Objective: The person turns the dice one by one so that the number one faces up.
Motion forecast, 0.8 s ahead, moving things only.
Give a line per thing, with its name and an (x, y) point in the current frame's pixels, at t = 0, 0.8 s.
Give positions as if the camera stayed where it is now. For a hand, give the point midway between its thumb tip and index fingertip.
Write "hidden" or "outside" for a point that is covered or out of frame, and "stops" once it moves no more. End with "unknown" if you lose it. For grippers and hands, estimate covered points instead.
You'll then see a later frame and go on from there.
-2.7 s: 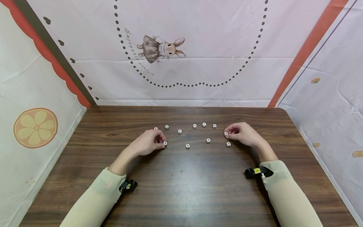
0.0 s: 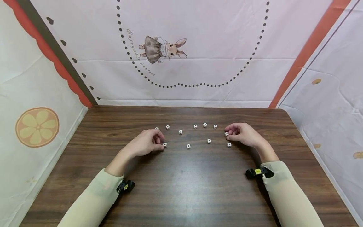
left hand: (161, 145) (156, 134)

